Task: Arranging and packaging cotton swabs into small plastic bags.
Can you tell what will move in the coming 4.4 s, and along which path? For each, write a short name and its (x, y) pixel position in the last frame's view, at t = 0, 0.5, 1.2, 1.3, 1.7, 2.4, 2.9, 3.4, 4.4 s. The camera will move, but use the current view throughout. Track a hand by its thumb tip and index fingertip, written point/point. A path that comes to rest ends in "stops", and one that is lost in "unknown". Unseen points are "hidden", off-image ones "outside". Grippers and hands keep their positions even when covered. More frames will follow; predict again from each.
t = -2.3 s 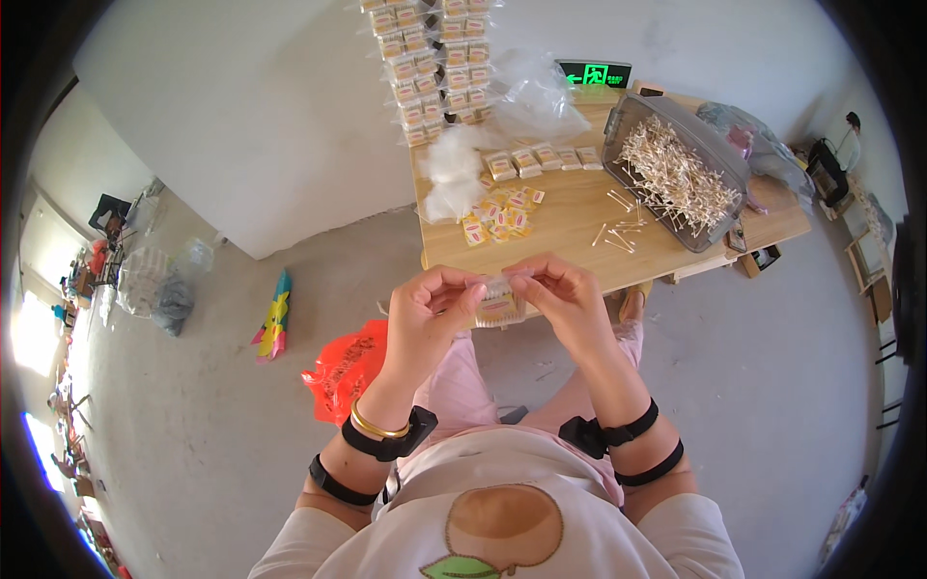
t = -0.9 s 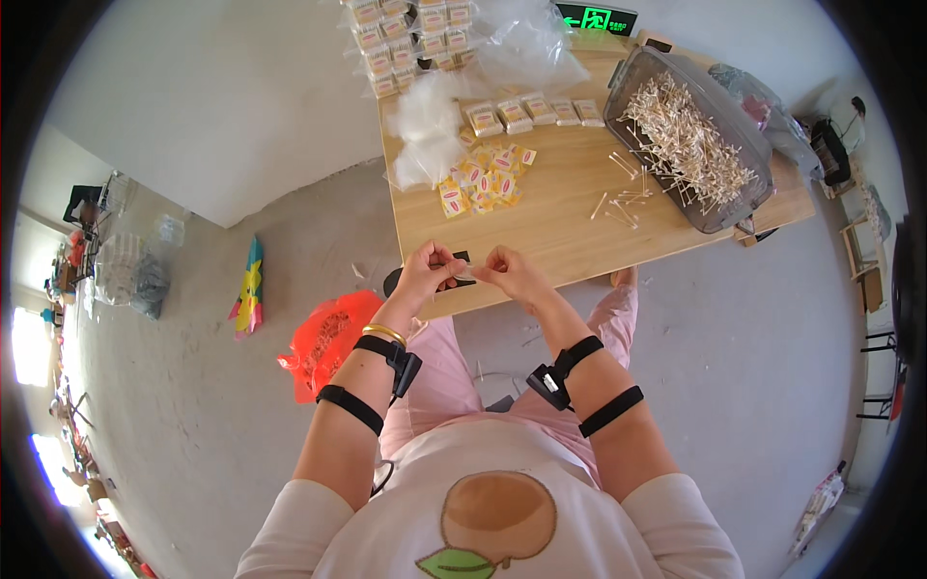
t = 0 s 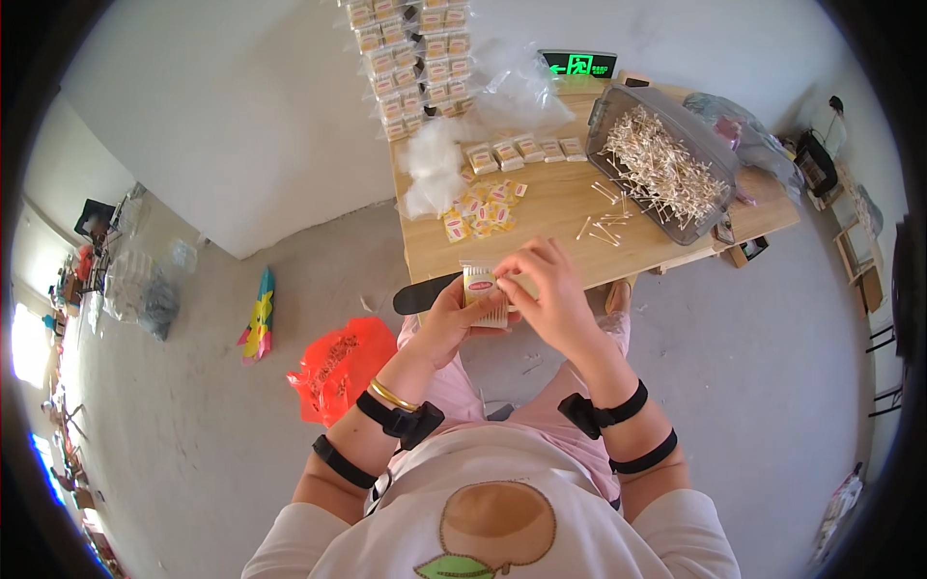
filled bag of cotton swabs with yellow label: (485, 295) (484, 291) (482, 297) (481, 302) (480, 282) (521, 343) (523, 355) (511, 346) (520, 360)
left hand: (499, 297)/(500, 280) (501, 318)/(499, 271) (499, 321)/(495, 284) (500, 315)/(496, 287) (470, 296)/(463, 279) (506, 361)/(504, 331) (504, 372)/(505, 342) (485, 384)/(494, 384) (489, 358)/(500, 349)
right hand: (509, 280)/(509, 268) (506, 303)/(506, 283) (508, 302)/(511, 285) (514, 282)/(522, 263) (526, 286)/(524, 279) (524, 362)/(529, 325) (529, 376)/(537, 344) (531, 389)/(536, 382) (526, 387)/(530, 361)

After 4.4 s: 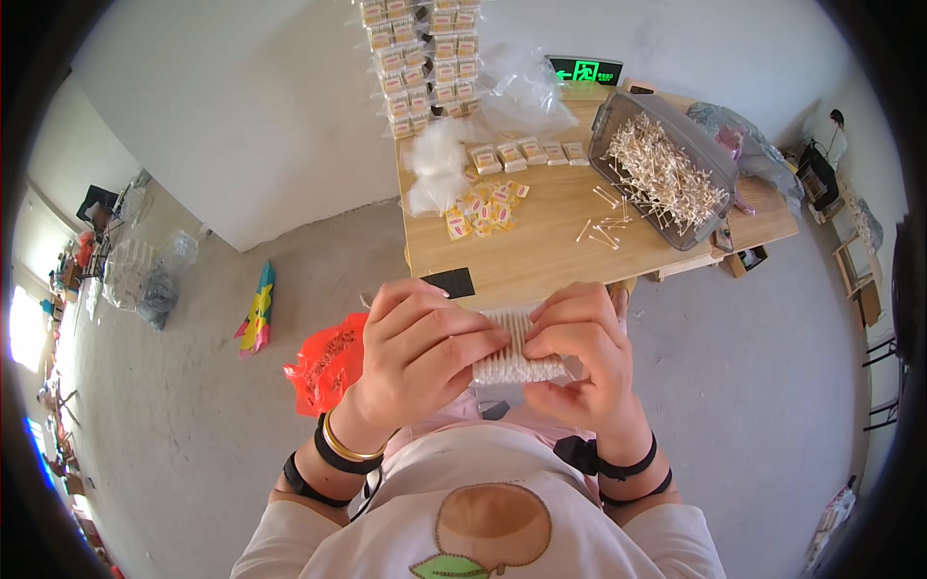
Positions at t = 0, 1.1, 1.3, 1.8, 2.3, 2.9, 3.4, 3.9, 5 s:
filled bag of cotton swabs with yellow label: (517, 347) (517, 353) (518, 353) (512, 354) (500, 360) (504, 369) (503, 369) (505, 372) (512, 369)
left hand: (486, 346)/(498, 335) (506, 378)/(506, 341) (508, 378)/(501, 342) (477, 378)/(496, 370) (467, 386)/(491, 388) (474, 362)/(480, 352) (472, 368)/(479, 356) (481, 363)/(494, 348) (485, 376)/(491, 349)
right hand: (522, 375)/(527, 347) (523, 369)/(527, 338) (524, 371)/(526, 341) (517, 396)/(526, 375) (509, 409)/(516, 380) (505, 417)/(515, 384) (500, 410)/(506, 379) (501, 413)/(511, 381) (509, 384)/(511, 348)

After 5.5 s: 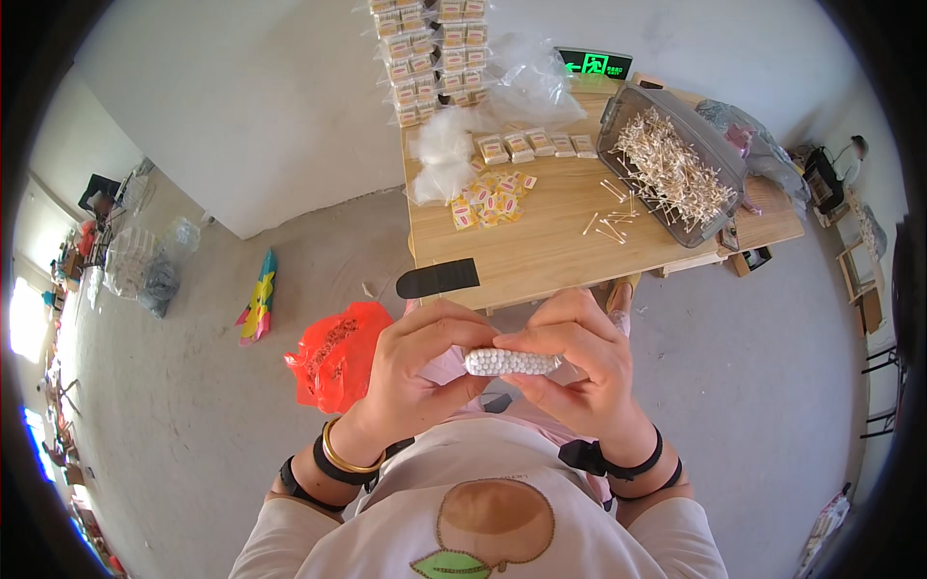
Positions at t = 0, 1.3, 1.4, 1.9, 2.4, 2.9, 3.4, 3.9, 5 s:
filled bag of cotton swabs with yellow label: (513, 360) (497, 374) (496, 375) (503, 386) (504, 395) (503, 380) (492, 333) (490, 322) (484, 275)
left hand: (489, 371)/(495, 340) (472, 353)/(487, 345) (470, 352)/(485, 344) (472, 352)/(478, 360) (468, 360)/(491, 361) (470, 352)/(487, 341) (481, 351)/(490, 313) (492, 335)/(488, 293) (495, 275)/(484, 252)
right hand: (505, 380)/(500, 341) (513, 390)/(501, 386) (515, 389)/(503, 385) (522, 367)/(511, 382) (520, 378)/(512, 385) (524, 372)/(511, 366) (502, 350)/(502, 309) (511, 330)/(506, 305) (527, 238)/(516, 262)

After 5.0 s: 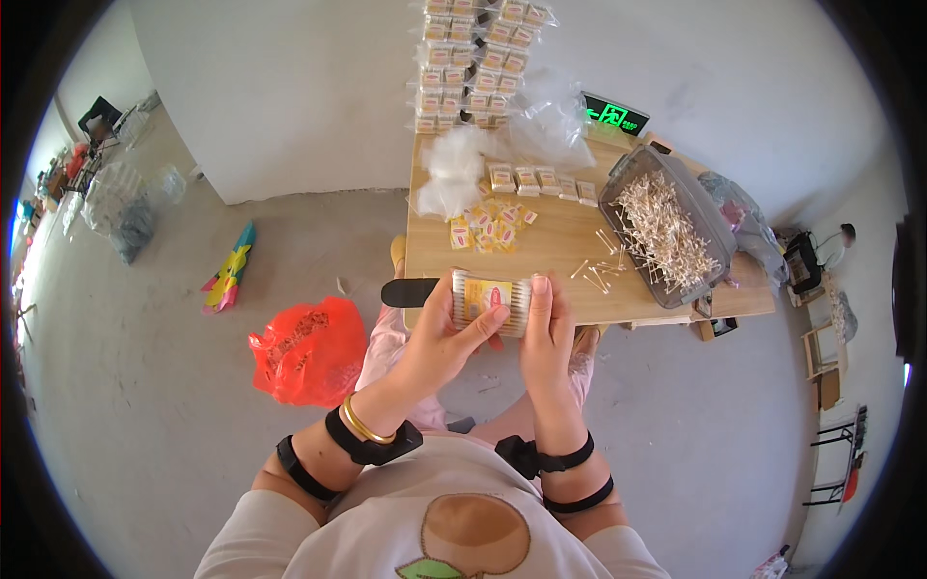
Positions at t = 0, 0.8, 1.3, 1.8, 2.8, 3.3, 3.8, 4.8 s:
filled bag of cotton swabs with yellow label: (491, 304) (506, 291) (524, 291) (532, 302) (572, 365) (583, 385) (500, 319) (581, 193)
left hand: (505, 306)/(494, 281) (447, 313)/(441, 301) (402, 331)/(406, 329) (422, 312)/(426, 311) (494, 363)/(519, 333) (515, 379)/(530, 357) (480, 346)/(479, 304) (439, 288)/(437, 294)
right hand: (539, 277)/(522, 296) (525, 267)/(528, 285) (530, 272)/(538, 284) (541, 283)/(547, 294) (522, 376)/(527, 339) (524, 386)/(533, 350) (501, 305)/(495, 290) (586, 202)/(590, 206)

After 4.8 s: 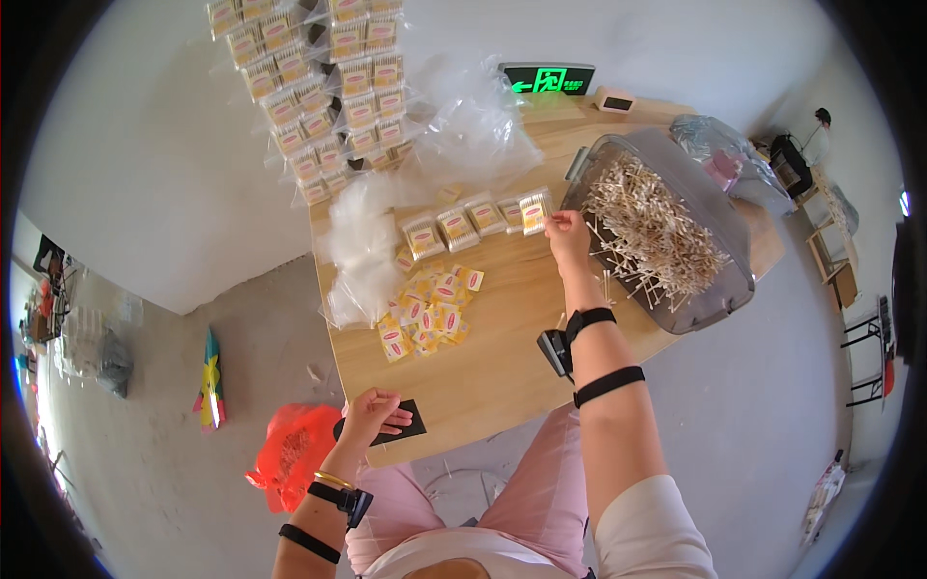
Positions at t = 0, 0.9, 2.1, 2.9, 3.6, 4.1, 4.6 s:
filled bag of cotton swabs with yellow label: (535, 214) (515, 212) stops
small empty clear zip bag: hidden hidden (401, 428) (397, 476) (399, 511) (341, 447) (335, 420)
left hand: (396, 397)/(397, 399) (379, 331)/(375, 323) (362, 453)/(354, 438) (390, 502)/(379, 494) (416, 525)/(392, 496) (354, 462)/(331, 434) (348, 435)/(333, 405)
right hand: (544, 217)/(551, 217) (464, 362)/(464, 360) (420, 423)/(422, 427) (407, 488)/(417, 488) (416, 503)/(425, 497) (420, 468)/(419, 462) (458, 450)/(455, 450)

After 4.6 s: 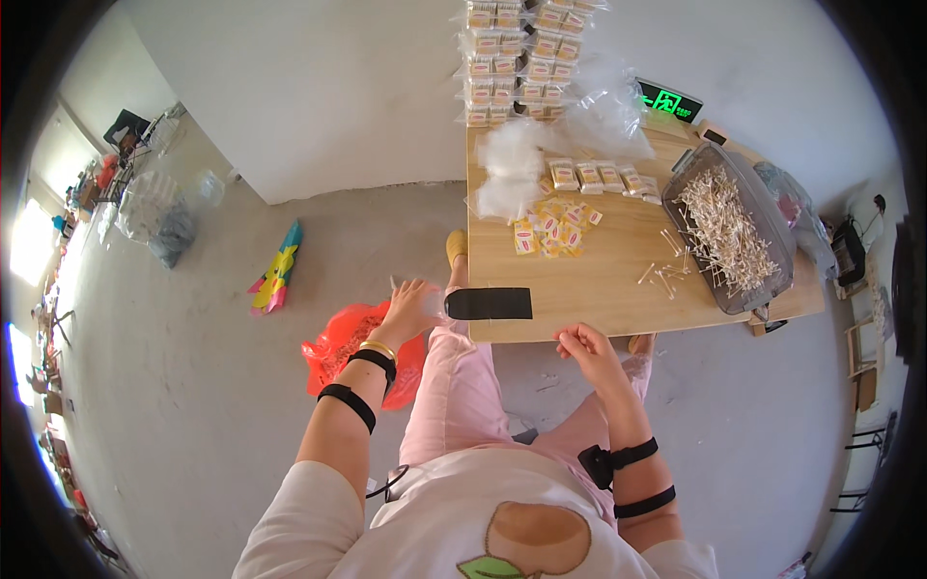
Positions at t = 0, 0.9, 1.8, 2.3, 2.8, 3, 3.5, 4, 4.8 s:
small empty clear zip bag: (433, 304) (439, 308) (432, 294) (445, 297) (477, 317) (478, 315) (480, 322) (421, 307) (461, 303)
left hand: (440, 322)/(437, 290) (441, 330)/(439, 294) (431, 291)/(429, 277) (445, 296)/(444, 273) (473, 304)/(477, 276) (482, 323)/(480, 279) (494, 351)/(496, 292) (427, 322)/(427, 290) (466, 325)/(471, 287)
right hand: (561, 335)/(555, 338) (566, 340)/(559, 344) (557, 341)/(551, 345) (480, 318)/(473, 306) (484, 344)/(488, 336) (494, 339)/(503, 333) (493, 350)/(503, 341) (520, 346)/(532, 346) (527, 349)/(536, 353)

